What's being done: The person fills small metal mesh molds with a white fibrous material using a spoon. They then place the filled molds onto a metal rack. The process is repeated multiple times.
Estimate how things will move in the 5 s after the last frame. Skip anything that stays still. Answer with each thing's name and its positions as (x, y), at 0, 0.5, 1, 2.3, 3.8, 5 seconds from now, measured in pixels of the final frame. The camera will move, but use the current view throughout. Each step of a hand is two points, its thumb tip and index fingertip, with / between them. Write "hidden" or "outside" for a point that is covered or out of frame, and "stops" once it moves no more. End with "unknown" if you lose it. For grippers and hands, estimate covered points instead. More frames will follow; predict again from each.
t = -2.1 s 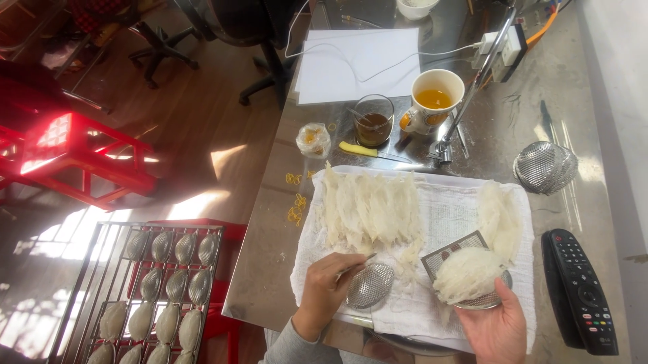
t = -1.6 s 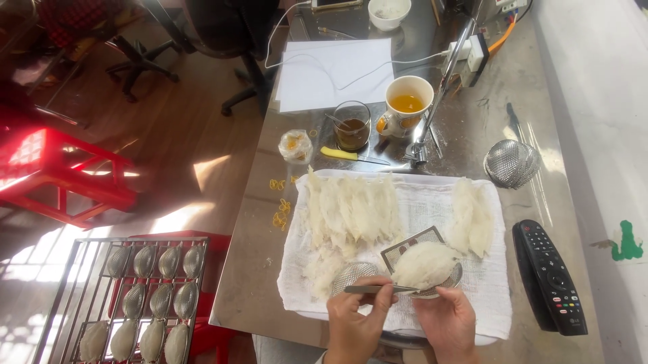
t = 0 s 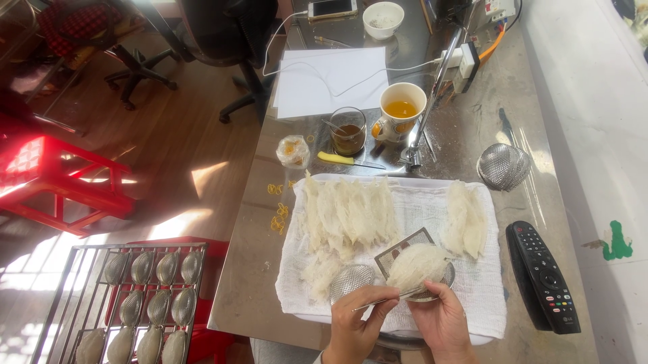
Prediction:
domed metal mesh cover: (352, 283) (352, 283) (352, 283) (355, 285) (412, 280) (416, 281)
left hand: (395, 300)/(397, 293) (396, 299)/(398, 293) (393, 298)/(392, 292) (341, 291)/(345, 287) (411, 306)/(394, 270) (405, 310)/(397, 274)
right hand: (425, 281)/(422, 260) (425, 282)/(423, 260) (421, 282)/(419, 260) (432, 282)/(430, 252) (433, 280)/(405, 265) (406, 285)/(407, 271)

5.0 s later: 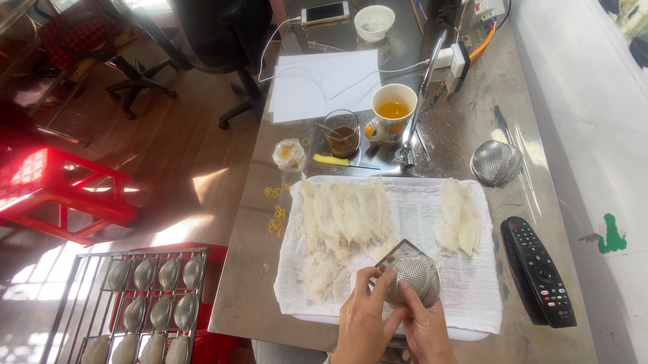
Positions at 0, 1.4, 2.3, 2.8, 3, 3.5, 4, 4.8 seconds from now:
metal mesh mold with white fibers: (409, 274) (413, 278) (420, 270) (423, 272) (420, 274) (388, 326) (405, 322) (372, 297)
domed metal mesh cover: (413, 279) (414, 282) (422, 272) (425, 275) (421, 275) (390, 324) (408, 323) (377, 295)
metal tweezers: hidden (390, 266) (405, 307) (383, 280) (388, 278) (384, 291) (388, 274) (365, 265)
left hand: (403, 307)/(393, 272) (373, 278)/(379, 276) (387, 302)/(389, 315) (376, 295)/(376, 291) (376, 296)/(378, 291) (369, 280)/(376, 287) (369, 270)/(372, 275) (281, 208)/(281, 204)
right hand: (404, 284)/(405, 269) (406, 289)/(405, 268) (428, 270)/(427, 260) (435, 274)/(431, 258) (432, 276)/(424, 262) (385, 341)/(378, 301) (407, 342)/(409, 306) (371, 314)/(363, 295)

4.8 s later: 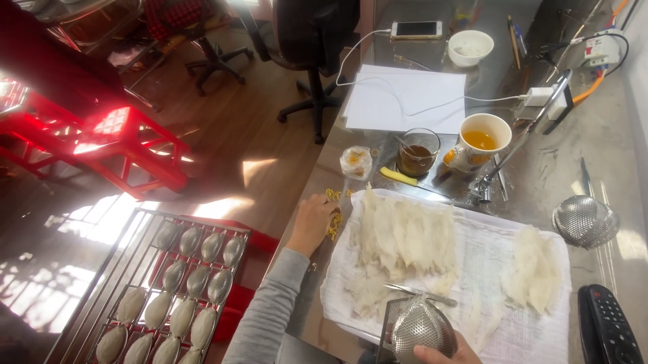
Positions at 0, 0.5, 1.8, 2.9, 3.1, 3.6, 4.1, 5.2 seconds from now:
metal mesh mold with white fibers: (417, 330) (396, 328) (377, 340) (418, 277) (423, 275) (427, 280) (420, 286) (417, 291)
domed metal mesh cover: (422, 330) (400, 327) (379, 340) (423, 282) (429, 279) (430, 282) (422, 288) (417, 292)
yellow rubber band: (333, 198) hidden (362, 320) (414, 296) (418, 295) (419, 287) (418, 298) (417, 303)
left hand: (336, 213)/(337, 209) (379, 263)/(375, 262) (360, 304)/(357, 312) (394, 327)/(388, 338) (373, 323)/(380, 336) (379, 292)/(382, 297) (375, 294)/(376, 301) (386, 303)/(387, 308)
right hand: (414, 348)/(406, 324) (389, 347)/(386, 327) (371, 362)/(371, 343) (423, 281)/(421, 256) (434, 275)/(435, 255) (453, 279)/(442, 262) (443, 283)/(433, 268) (439, 287)/(428, 273)

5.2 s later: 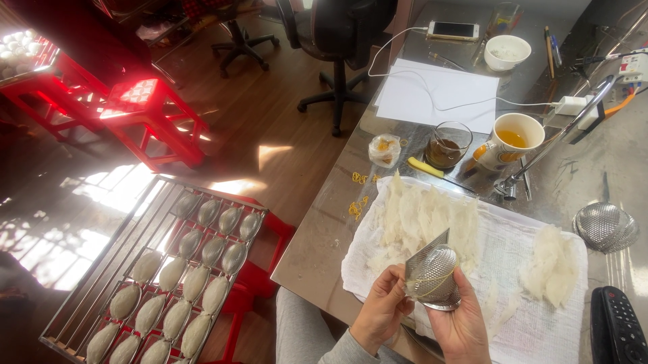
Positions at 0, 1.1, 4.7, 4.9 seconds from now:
metal mesh mold with white fibers: (433, 273) (430, 275) (178, 219) (178, 219)
domed metal mesh cover: (433, 274) (432, 278) (178, 218) (178, 218)
metal mesh mold with white fibers: (146, 266) (146, 266) (135, 215) (190, 220)
left hand: (405, 278)/(404, 284) (399, 295)/(404, 266) (140, 235)/(150, 234) (203, 241)/(211, 237)
right hand: (457, 269)/(445, 258) (453, 275)/(440, 257) (295, 301)/(292, 289) (270, 267)/(269, 252)

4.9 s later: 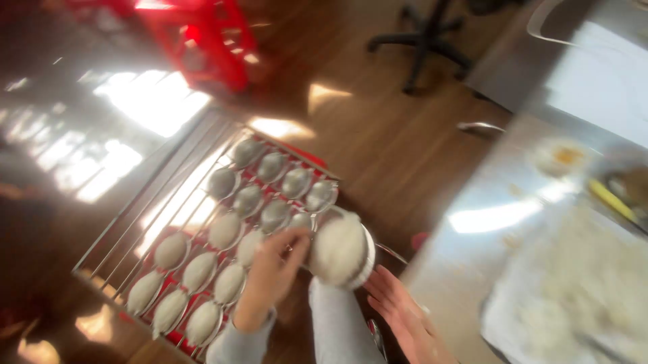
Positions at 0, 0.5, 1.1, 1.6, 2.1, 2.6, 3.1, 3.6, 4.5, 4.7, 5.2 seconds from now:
metal mesh mold with white fibers: (339, 249) outside outside outside outside outside outside outside outside outside outside
left hand: (305, 241)/(313, 235) outside outside outside outside outside outside outside outside outside (583, 347)/outside
right hand: (404, 308)/(380, 269) outside outside outside outside outside outside outside outside outside outside

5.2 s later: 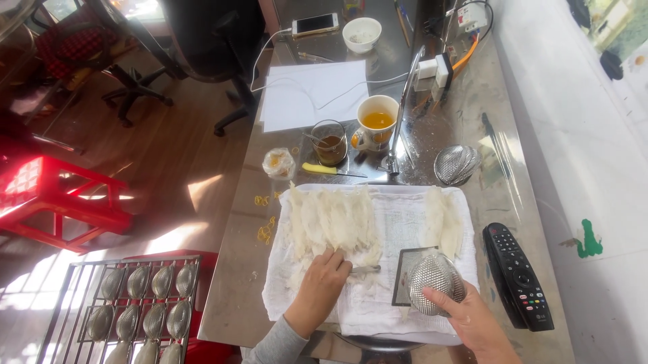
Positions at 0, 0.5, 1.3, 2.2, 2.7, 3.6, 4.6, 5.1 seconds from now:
metal tweezers: (360, 269) (361, 266) (397, 258) (377, 265) (376, 268) (369, 278) (399, 306) (382, 278)
metal mesh mold with white fibers: (429, 281) (422, 286) (414, 289) (408, 275) (410, 273) (412, 272) (419, 271) (418, 274)
domed metal mesh cover: (435, 282) (428, 287) (418, 290) (412, 279) (413, 278) (414, 276) stops
left hand: (336, 269)/(342, 276) (349, 271)/(353, 267) (377, 259)/(379, 254) (360, 274)/(364, 271) (359, 278)/(364, 274) (365, 286)/(365, 286) (380, 297)/(389, 303) (375, 282)/(377, 279)
right hand: (424, 288)/(422, 278) (418, 295)/(427, 280) (412, 295)/(405, 279) (405, 283)/(407, 269) (409, 279)/(410, 269) (422, 273)/(425, 254) (430, 267)/(429, 255) (431, 274)/(427, 256)

